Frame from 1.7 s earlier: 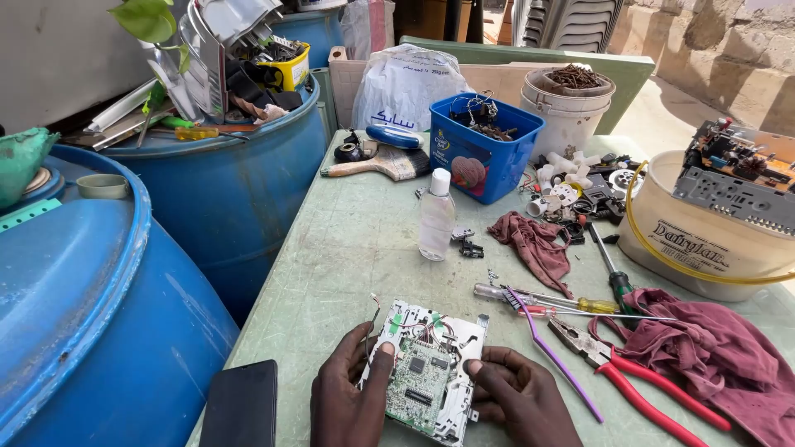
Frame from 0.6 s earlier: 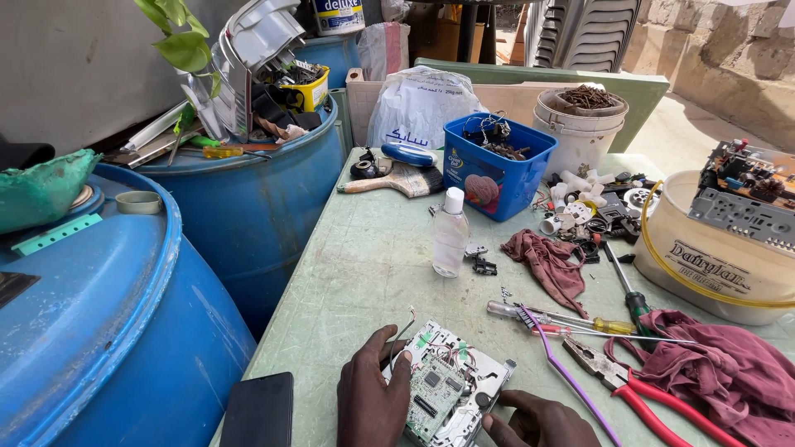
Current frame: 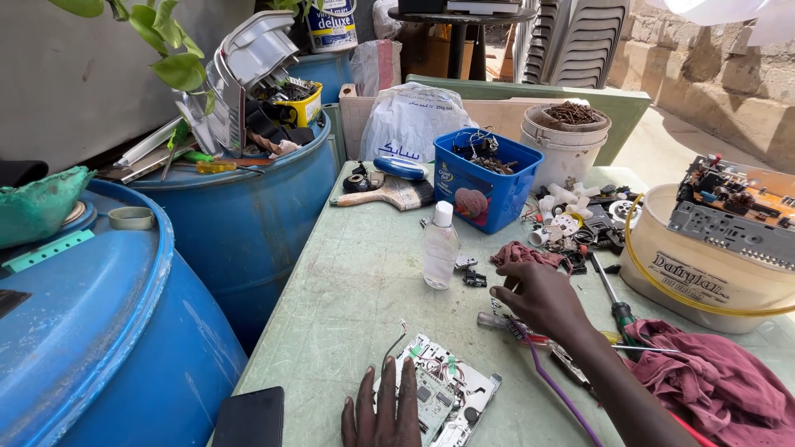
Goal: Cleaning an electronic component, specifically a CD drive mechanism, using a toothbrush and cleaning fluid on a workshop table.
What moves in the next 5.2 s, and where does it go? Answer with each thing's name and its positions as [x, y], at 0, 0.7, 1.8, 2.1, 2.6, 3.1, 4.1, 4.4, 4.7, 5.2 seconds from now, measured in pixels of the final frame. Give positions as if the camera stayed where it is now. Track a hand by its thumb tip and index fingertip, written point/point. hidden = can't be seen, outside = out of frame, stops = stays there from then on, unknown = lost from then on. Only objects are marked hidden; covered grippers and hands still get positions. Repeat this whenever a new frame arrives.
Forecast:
silver CD drive mechanism with green circuit board: [434, 394] [409, 382] stops
purple toothbrush: [545, 375] hidden [573, 386] [549, 435] outside [492, 432] [522, 415] [587, 398] [537, 417] [570, 407]
small black and metal drive component: [475, 278] [518, 348] outside [442, 442] [422, 426] [411, 394] [449, 386] [460, 407] [469, 422] [457, 423]
left hand: [397, 391]/[409, 360] [500, 383]/[486, 327] outside/[483, 441] [451, 446]/[458, 432] [432, 436]/[433, 415] [418, 401]/[430, 377] [453, 388]/[474, 380] [452, 404]/[474, 409] [461, 411]/[487, 422] [448, 425]/[466, 440]
right hand: [491, 291]/[495, 271] [534, 358]/[515, 384] [590, 421]/[579, 415] [561, 438]/outside outside outside/[487, 436] [524, 425]/[511, 429] [606, 410]/[592, 384] [549, 424]/[535, 423] [585, 416]/[568, 397]

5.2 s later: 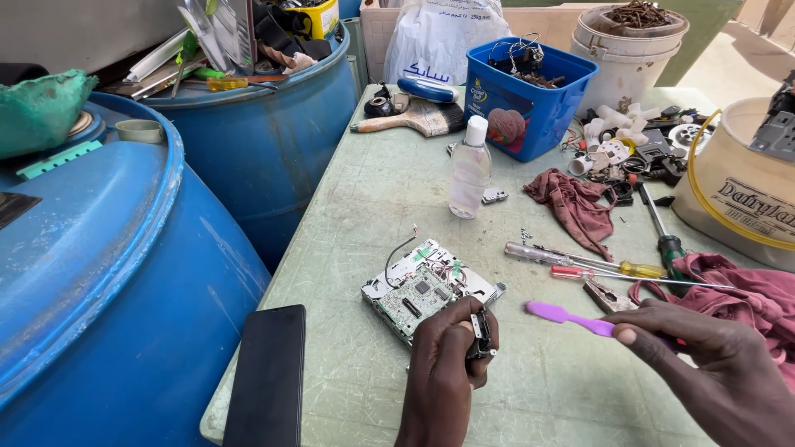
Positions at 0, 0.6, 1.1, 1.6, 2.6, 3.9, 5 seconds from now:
purple toothbrush: [605, 329] [608, 324] [630, 317] [619, 317] [642, 296] [600, 326] [684, 369]
small black and metal drive component: [481, 334] [480, 339] [481, 334] [504, 319] [510, 332] [538, 350] [538, 334]
left hand: [470, 338]/[489, 352] [470, 339]/[484, 355] [471, 330]/[487, 347] [512, 327]/[524, 286] [527, 341]/[532, 339] [534, 339]/[545, 334] [562, 358]/[553, 296]
right hand: [620, 338]/[602, 320] [624, 335]/[613, 313] [645, 326]/[635, 307] [637, 329]/[621, 312] [651, 307]/[624, 298] [540, 384]/[526, 307] [570, 368]/[564, 340]

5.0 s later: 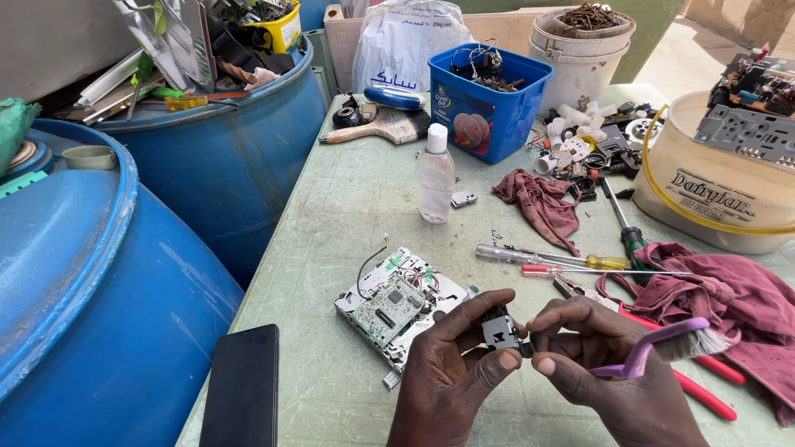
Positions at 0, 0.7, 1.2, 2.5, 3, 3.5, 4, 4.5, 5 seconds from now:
purple toothbrush: [638, 355] [636, 339] [568, 396] [621, 309] [596, 298] [627, 304] [632, 306] [598, 299] [588, 312]
small black and metal drive component: [502, 333] [506, 339] [514, 335] [524, 334] [530, 336] [539, 332] [546, 333] [534, 331] [539, 332]
left hand: [520, 355]/[513, 294] [498, 329]/[513, 312] [497, 325]/[507, 319] [510, 326]/[505, 323] [520, 326]/[525, 313] [544, 348]/[524, 286] [545, 352]/[541, 298] [525, 347]/[534, 297] [523, 344]/[529, 341]
right hand: [535, 363]/[529, 336] [538, 348]/[528, 331] [512, 379]/[522, 308] [539, 350]/[533, 335] [538, 358]/[531, 318] [554, 358]/[553, 326] [556, 365]/[553, 327] [535, 358]/[535, 316] [531, 360]/[542, 303]

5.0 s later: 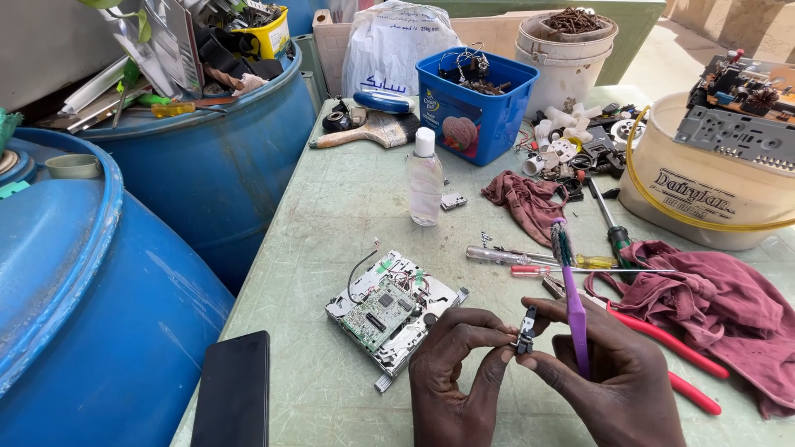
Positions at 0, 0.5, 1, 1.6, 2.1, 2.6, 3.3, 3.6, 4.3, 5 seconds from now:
purple toothbrush: [575, 310] [568, 307] [563, 303] [542, 318] [528, 295] [546, 294] [517, 320] [491, 344] [474, 342] [507, 342]
small black and metal drive component: [525, 332] [519, 330] [509, 323] [444, 354] [481, 327] [511, 323] [426, 301] [406, 301] [416, 310] [410, 301]
left hand: [510, 344]/[516, 340] [506, 343]/[512, 346] [508, 349]/[513, 350] [392, 333]/[409, 319] [450, 321]/[454, 303] [509, 349]/[502, 289] [435, 315]/[447, 286] [427, 312]/[428, 280] [434, 319]/[437, 291] [417, 316]/[423, 271]
right hand: [521, 360]/[530, 302] [518, 355]/[519, 306] [527, 339]/[523, 308] [512, 351]/[502, 347] [483, 347]/[501, 334] [521, 339]/[529, 333] [541, 353]/[517, 334] [516, 373]/[502, 355] [497, 373]/[479, 352] [531, 373]/[506, 362]

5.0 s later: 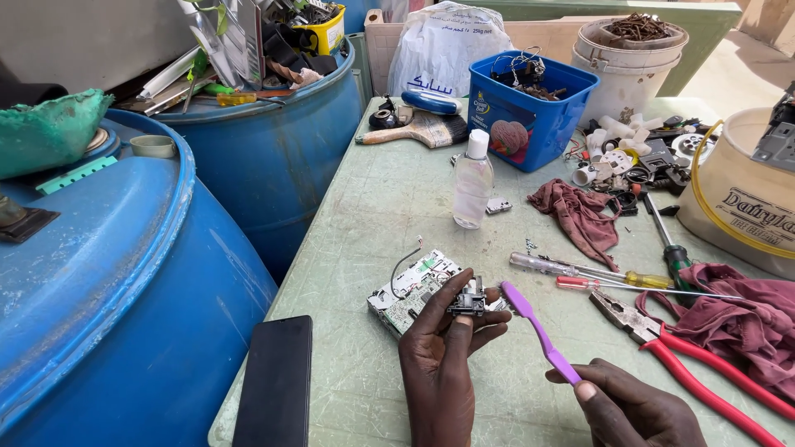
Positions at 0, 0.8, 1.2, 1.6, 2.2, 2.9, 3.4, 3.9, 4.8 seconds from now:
purple toothbrush: [551, 353] [533, 359] [514, 352] [495, 359] [497, 351] [518, 374] [487, 355] [520, 361] [553, 314]
small black and metal drive component: [468, 299] [470, 298] [466, 300] [440, 292] [455, 301] [443, 288] [440, 292] [429, 285] [493, 308]
left hand: [465, 316]/[473, 272] [473, 309]/[455, 266] [471, 324]/[460, 275] [448, 320]/[433, 271] [466, 327]/[454, 271] [450, 307]/[437, 262] [457, 310]/[440, 268] [439, 303]/[425, 260] [496, 326]/[498, 288]
right hand: [576, 387]/[549, 373] [556, 392]/[545, 358] [529, 390]/[519, 351] [522, 406]/[499, 360] [514, 390]/[498, 346] [548, 412]/[532, 368] [516, 414]/[487, 360] [555, 397]/[537, 352] [522, 347]/[523, 289]

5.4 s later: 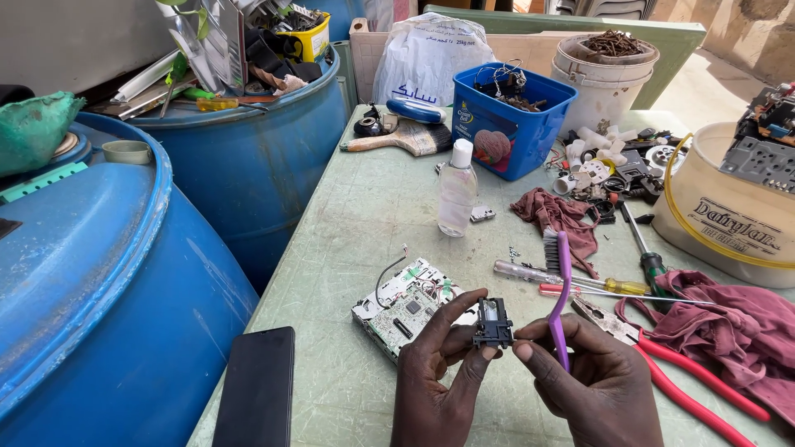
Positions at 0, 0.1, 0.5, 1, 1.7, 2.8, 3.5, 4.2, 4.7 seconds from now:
purple toothbrush: [556, 318] [555, 319] [550, 321] [548, 321] [549, 317] [537, 323] [540, 324] [561, 315] [556, 323]
small black and metal drive component: [493, 323] [493, 324] [494, 322] [492, 319] [490, 323] [503, 329] [497, 323] [511, 326] [509, 323]
left hand: [495, 345]/[487, 290] [495, 345]/[487, 290] [494, 340]/[475, 329] [495, 341]/[487, 333] [492, 344]/[493, 339] [501, 345]/[501, 352] [495, 340]/[497, 349] [502, 349]/[497, 322] [497, 341]/[495, 331]
right hand: [516, 347]/[516, 336] [516, 346]/[517, 343] [514, 347]/[518, 347] [510, 345]/[513, 347] [511, 345]/[514, 351] [510, 346]/[504, 323] [514, 348]/[517, 314] [534, 345]/[536, 353] [529, 349]/[530, 355]

